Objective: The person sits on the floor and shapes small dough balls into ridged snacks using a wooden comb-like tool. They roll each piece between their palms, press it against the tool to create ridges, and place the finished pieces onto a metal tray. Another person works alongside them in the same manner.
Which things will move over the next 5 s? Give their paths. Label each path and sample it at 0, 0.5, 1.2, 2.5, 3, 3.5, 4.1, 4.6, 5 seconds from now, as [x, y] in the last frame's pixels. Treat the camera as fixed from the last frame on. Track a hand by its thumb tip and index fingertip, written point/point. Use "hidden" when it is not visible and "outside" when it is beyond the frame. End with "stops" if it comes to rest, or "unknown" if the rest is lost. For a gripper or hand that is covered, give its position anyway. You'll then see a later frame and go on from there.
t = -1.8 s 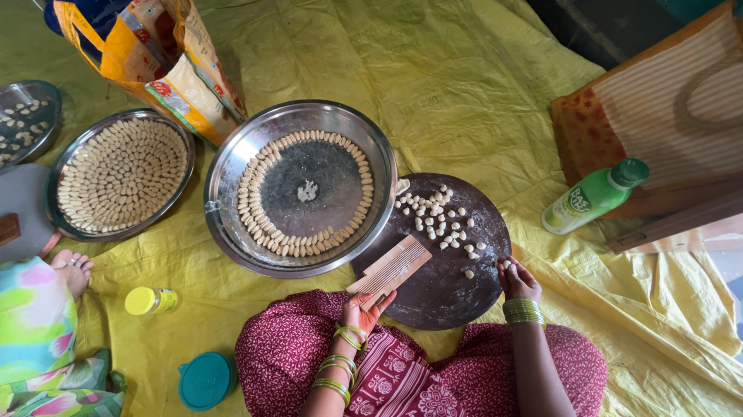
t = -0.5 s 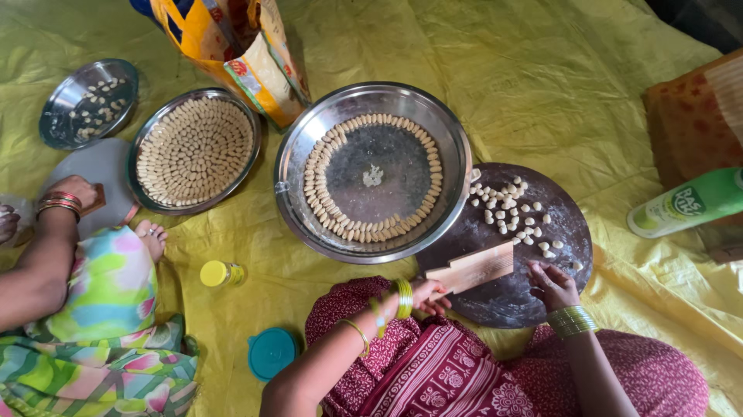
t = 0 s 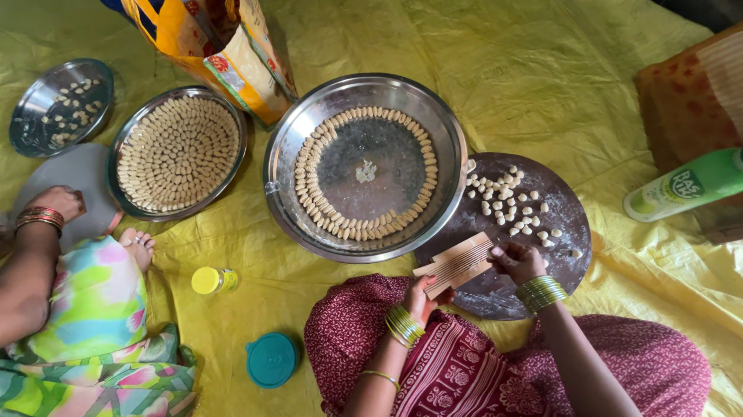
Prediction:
small dough piece: [492, 254] [481, 259] [465, 267] [463, 270] [464, 264] [469, 259] [471, 256] [469, 253] [494, 245]
left hand: [436, 275]/[446, 274] [446, 284]/[443, 255] [441, 274]/[453, 278] [438, 274]/[444, 282] [436, 272]/[435, 291] [436, 268]/[449, 277] stops
right hand: [495, 252]/[494, 250] [480, 256]/[479, 253] [467, 264]/[465, 261] [468, 269]/[474, 271] [473, 263]/[478, 263] [478, 256]/[478, 258] [471, 252]/[487, 239] [529, 234]/[538, 235] [468, 253]/[496, 238]

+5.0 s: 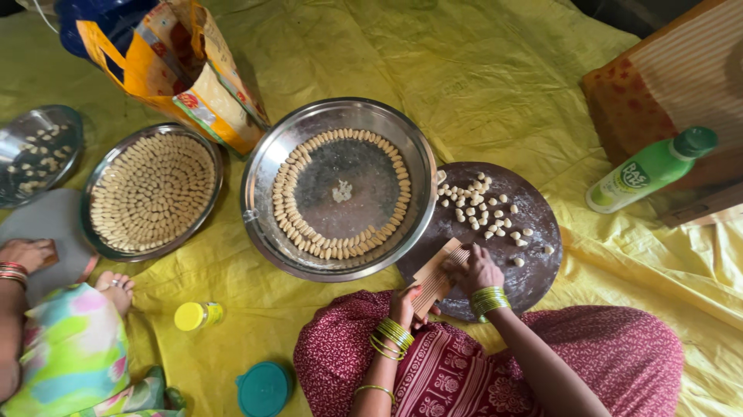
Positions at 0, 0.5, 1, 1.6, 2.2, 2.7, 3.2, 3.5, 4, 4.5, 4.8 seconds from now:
small dough piece: [468, 255] [498, 241] stops
small dough piece: [518, 262] [508, 258] [545, 256] [553, 247] [554, 248] [556, 248] [555, 250] [558, 245] [554, 252] [558, 252] [555, 247]
right hand: [444, 265]/[469, 248] [510, 261]/[511, 254] [544, 254]/[540, 246] [558, 251]/[553, 242] [558, 251]/[556, 241] [558, 247]/[554, 241] [558, 250]/[558, 244] stops

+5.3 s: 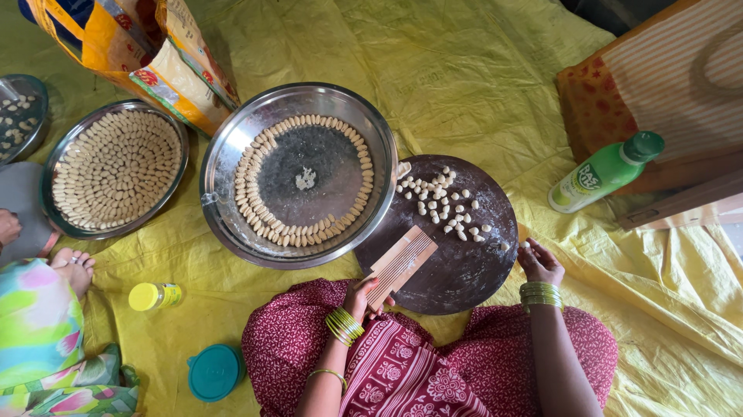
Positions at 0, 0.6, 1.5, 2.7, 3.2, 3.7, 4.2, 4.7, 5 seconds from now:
small dough piece: [526, 244] [525, 247] [525, 246] [510, 248] [497, 258] [427, 260] [413, 268] [399, 277] [399, 281]
left hand: [374, 279]/[386, 286] [374, 279]/[387, 286] [374, 278]/[386, 286] [373, 279]/[385, 285] [376, 278]/[390, 285] [388, 276]/[401, 282] [388, 275]/[400, 282] [379, 272]/[395, 275] [378, 271]/[391, 277]
right hand: [527, 247]/[529, 240] [533, 246]/[532, 243] [527, 250]/[528, 242] [515, 251]/[510, 244] [504, 257]/[499, 255] [426, 263]/[427, 258] [411, 259]/[415, 259] [401, 276]/[402, 266] [398, 283]/[413, 264]

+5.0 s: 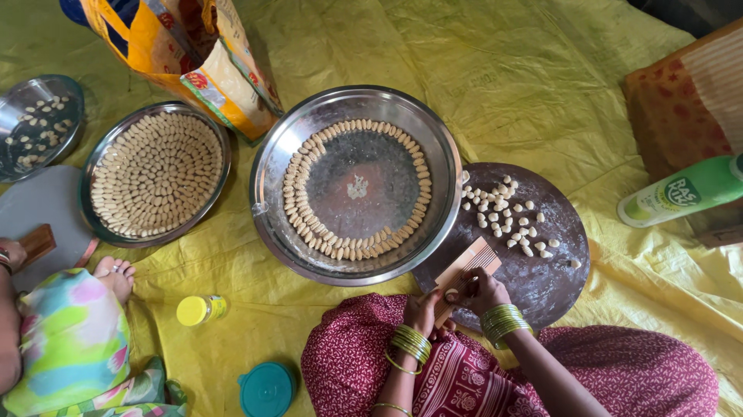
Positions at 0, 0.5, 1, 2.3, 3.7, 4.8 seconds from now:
small dough piece: [452, 295] [451, 289] [455, 282] [461, 277] [499, 249] [499, 249]
small dough piece: [575, 263] [575, 263] [575, 263] [575, 263] [575, 263] [602, 265]
left hand: [434, 287]/[447, 293] [436, 285]/[446, 307] [438, 285]/[445, 306] [437, 289]/[451, 300] [437, 289]/[450, 302] [432, 297]/[444, 308]
right hand: [453, 299]/[468, 277] [457, 290]/[467, 290] [460, 282]/[467, 289] [465, 277]/[473, 271] [517, 254]/[523, 257] [594, 264]/[591, 248]

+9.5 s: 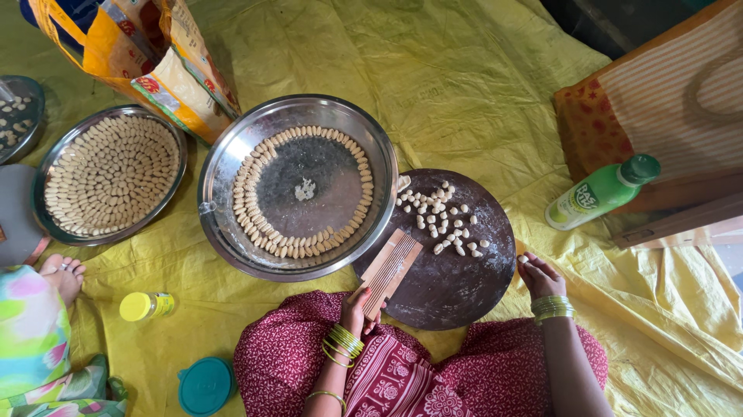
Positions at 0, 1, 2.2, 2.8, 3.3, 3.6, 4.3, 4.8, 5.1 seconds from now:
wooden comb: [389, 270] [388, 269] [387, 270] [391, 272] [399, 286] [394, 274] [399, 271] stops
small dough piece: [522, 259] [531, 259] [528, 264] [528, 266] [438, 276] [408, 274] [400, 282] stops
right hand: [530, 262]/[528, 254] [531, 258]/[530, 254] [531, 261]/[525, 257] [530, 263]/[526, 255] [438, 279]/[437, 273] [411, 276]/[410, 270] [398, 284]/[397, 283] [397, 286]/[408, 286] [401, 288]/[410, 294]

